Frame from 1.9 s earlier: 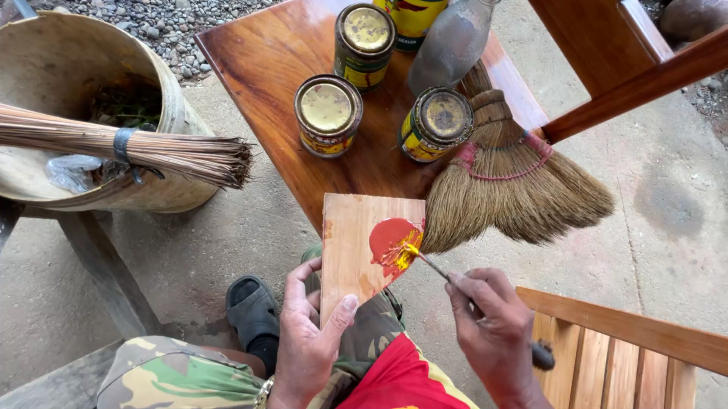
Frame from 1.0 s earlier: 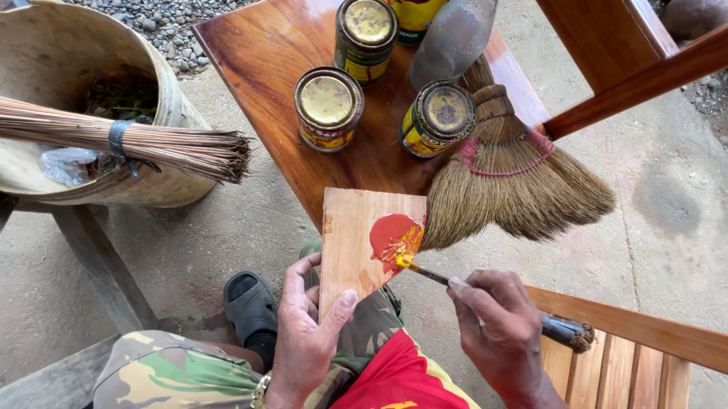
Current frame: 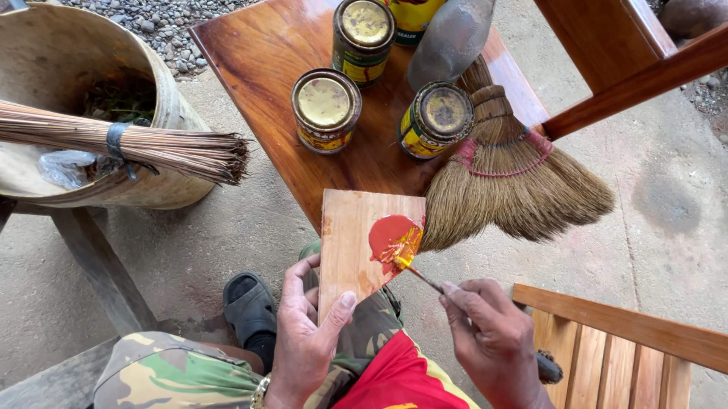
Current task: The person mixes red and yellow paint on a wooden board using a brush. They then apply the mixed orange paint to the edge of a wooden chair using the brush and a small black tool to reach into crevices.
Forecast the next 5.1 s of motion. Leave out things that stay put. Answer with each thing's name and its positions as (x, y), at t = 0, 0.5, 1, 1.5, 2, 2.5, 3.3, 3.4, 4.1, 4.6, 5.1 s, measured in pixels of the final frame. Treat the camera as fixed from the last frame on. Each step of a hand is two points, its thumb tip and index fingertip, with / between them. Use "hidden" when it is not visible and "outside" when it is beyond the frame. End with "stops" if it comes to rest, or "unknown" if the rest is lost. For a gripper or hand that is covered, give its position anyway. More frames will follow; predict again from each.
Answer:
dark-handled paintbrush: (478, 316) (470, 316) (489, 301) (511, 302) (491, 305) (464, 320) (474, 308) (478, 305) (472, 307) (477, 306) (463, 313)
right hand: (444, 303)/(447, 291) (438, 305)/(440, 292) (445, 293)/(444, 280) (463, 288)/(466, 284) (451, 297)/(453, 287) (436, 307)/(440, 304) (445, 297)/(449, 292) (447, 293)/(452, 284) (446, 301)/(451, 292) (446, 294)/(448, 285) (429, 306)/(431, 294)

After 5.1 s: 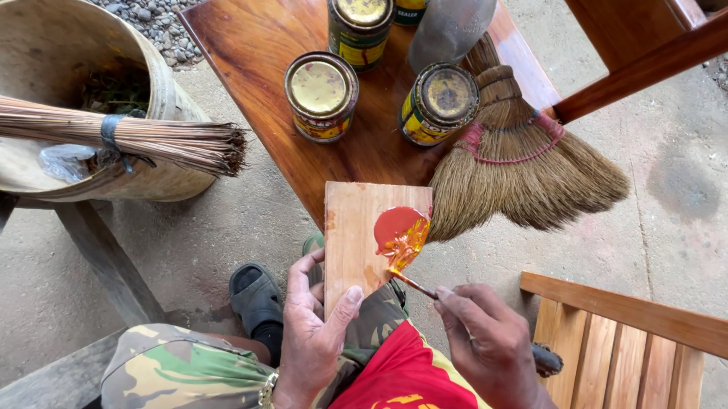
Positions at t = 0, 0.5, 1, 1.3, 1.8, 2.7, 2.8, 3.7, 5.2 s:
small wooden mixing board: (370, 236) (373, 237) (378, 241) (378, 242) (376, 241) (376, 239) (377, 240) (374, 239) (386, 241)
dark-handled paintbrush: (474, 317) (495, 298) (493, 306) (494, 303) (498, 297) (516, 294) (525, 290) (488, 310) (527, 309)
right hand: (439, 307)/(441, 294) (462, 282)/(467, 273) (458, 293)/(461, 280) (459, 291)/(464, 278) (457, 290)/(460, 279) (470, 292)/(462, 279) (475, 278)/(474, 271) (458, 296)/(462, 290) (475, 294)/(479, 288)

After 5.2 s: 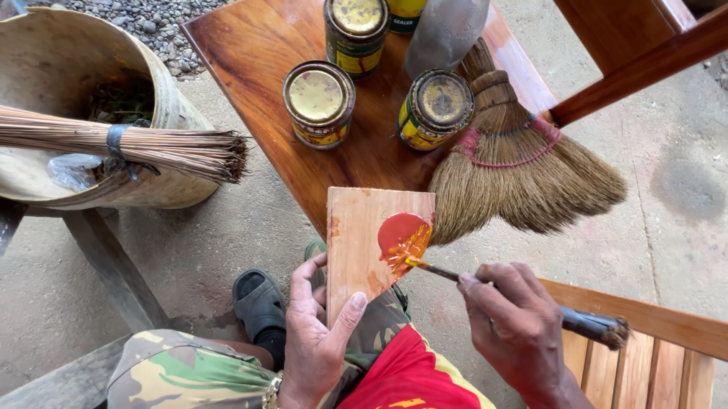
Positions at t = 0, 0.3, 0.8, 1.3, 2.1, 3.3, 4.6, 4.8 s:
dark-handled paintbrush: (512, 298) (520, 300) (511, 297) (509, 299) (497, 299) (492, 295) (482, 311) (479, 312)
right hand: (462, 288)/(465, 281) (466, 288)/(470, 281) (458, 288)/(458, 279) (463, 291)/(467, 283) (454, 293)/(458, 282) (459, 279)/(466, 273) (453, 304)/(461, 296) (446, 302)/(452, 295)

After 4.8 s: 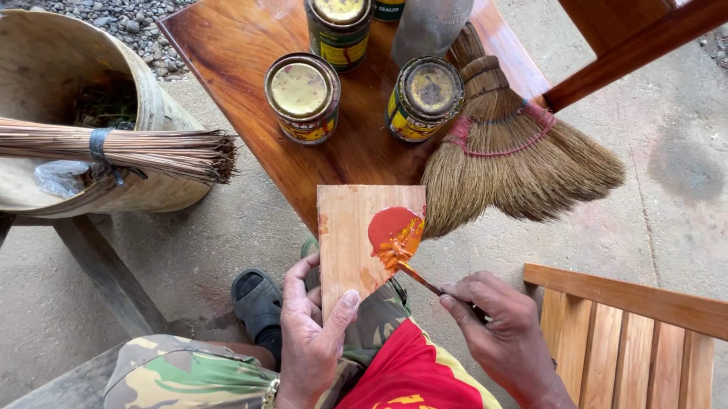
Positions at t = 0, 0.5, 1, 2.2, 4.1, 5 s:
small wooden mixing board: (363, 239) (364, 238) (365, 239) (371, 237) (469, 220) (402, 219)
dark-handled paintbrush: (477, 314) (484, 309) (482, 312) (498, 288) (562, 294) (508, 280)
left hand: (352, 295)/(322, 255) (352, 293)/(321, 255) (352, 294)/(321, 255) (357, 294)/(325, 253) (458, 257)/(429, 232) (393, 253)/(363, 233)
right hand: (443, 302)/(449, 296) (451, 292)/(453, 285) (447, 295)/(452, 288) (455, 282)/(462, 269) (504, 309)/(515, 303) (478, 270)/(481, 258)

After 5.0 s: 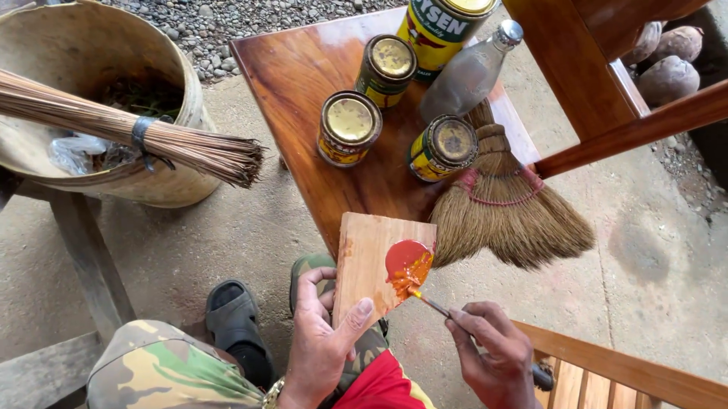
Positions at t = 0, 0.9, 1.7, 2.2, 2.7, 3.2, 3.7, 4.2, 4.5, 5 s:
dark-handled paintbrush: (479, 337) (462, 329) (465, 334) (472, 346) (499, 335) (477, 332) (475, 335) (463, 332) (482, 348) (474, 339)
right hand: (450, 323)/(455, 312) (443, 314)/(441, 317) (449, 321)/(449, 341) (449, 327)/(445, 323) (459, 314)/(465, 305) (450, 321)/(449, 299) (446, 320)/(447, 306) (443, 322)/(444, 313) (458, 333)/(463, 319) (452, 330)/(456, 318)

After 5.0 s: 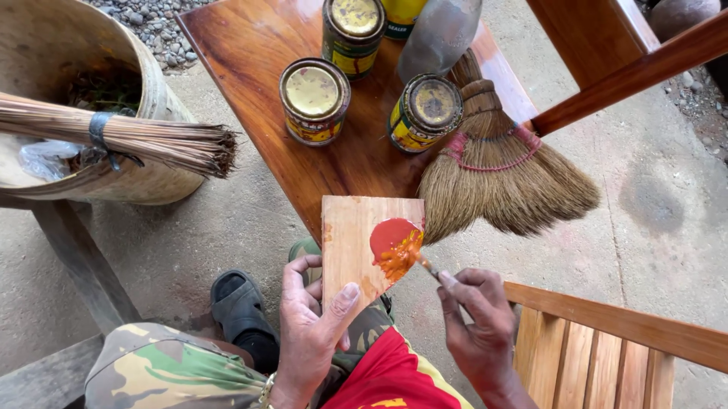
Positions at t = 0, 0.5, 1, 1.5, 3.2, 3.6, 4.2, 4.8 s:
small wooden mixing board: (365, 247) (364, 245) (365, 246) (365, 247) hidden outside outside outside
dark-handled paintbrush: (461, 300) (463, 308) (458, 320) (463, 321) hidden hidden outside outside
right hand: (439, 294)/(442, 282) (443, 303)/(445, 294) (442, 311)/(438, 295) (441, 310)/(439, 293) unknown

